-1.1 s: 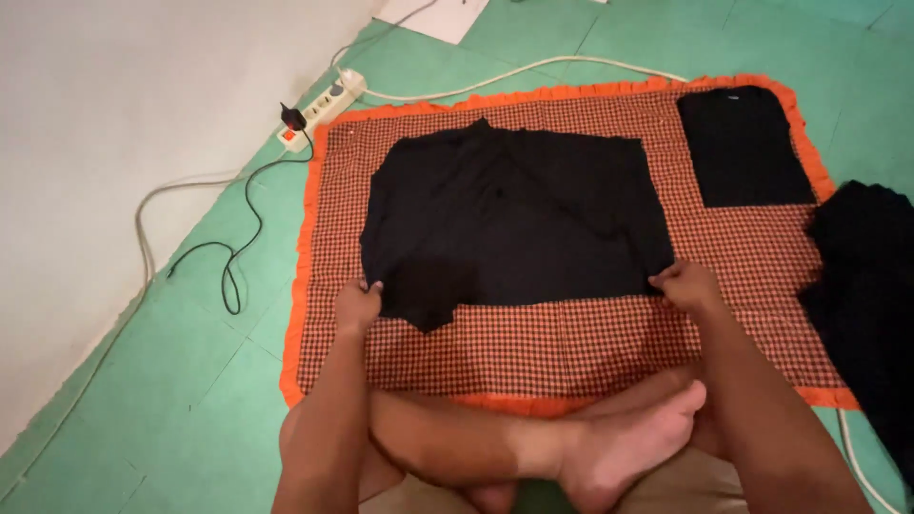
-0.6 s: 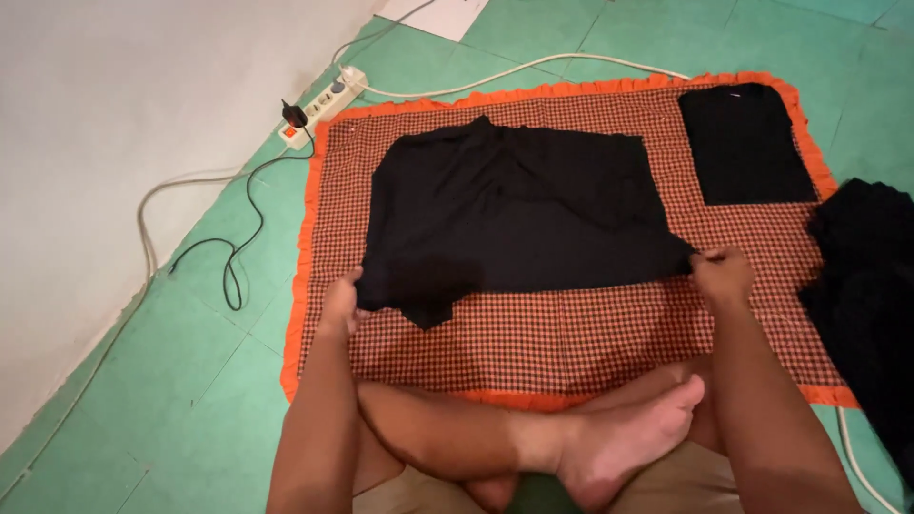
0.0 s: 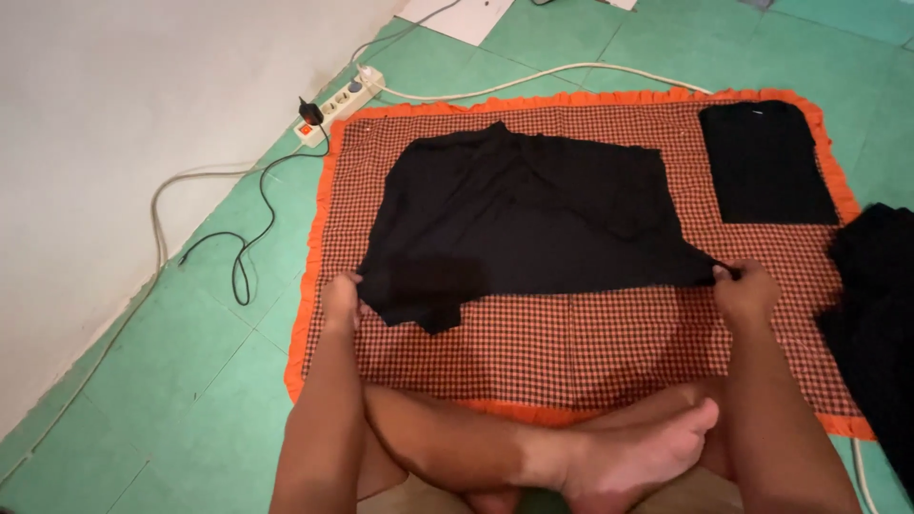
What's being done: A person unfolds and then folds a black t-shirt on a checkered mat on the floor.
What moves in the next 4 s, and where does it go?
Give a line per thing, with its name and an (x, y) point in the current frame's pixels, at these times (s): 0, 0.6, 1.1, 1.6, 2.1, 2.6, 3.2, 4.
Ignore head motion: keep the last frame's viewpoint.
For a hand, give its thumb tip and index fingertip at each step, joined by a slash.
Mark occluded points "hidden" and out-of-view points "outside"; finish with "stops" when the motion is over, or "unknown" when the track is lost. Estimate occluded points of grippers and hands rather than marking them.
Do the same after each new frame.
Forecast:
black t-shirt: (530, 218) (526, 219) (523, 202) (520, 197) (517, 202) (517, 214) (517, 221) (523, 223)
left hand: (355, 281)/(354, 284) (390, 267)/(379, 281) (381, 267)/(381, 273) (368, 270)/(374, 279) (362, 270)/(354, 274) (380, 265)/(358, 267) (404, 313)/(384, 298) (386, 257)/(380, 266)
right hand: (719, 268)/(729, 268) (539, 235)/(536, 223) (403, 187)/(388, 182) (397, 177)/(390, 171) (376, 177)/(368, 171) (483, 277)/(484, 257) (679, 294)/(719, 290) (447, 311)/(455, 282)

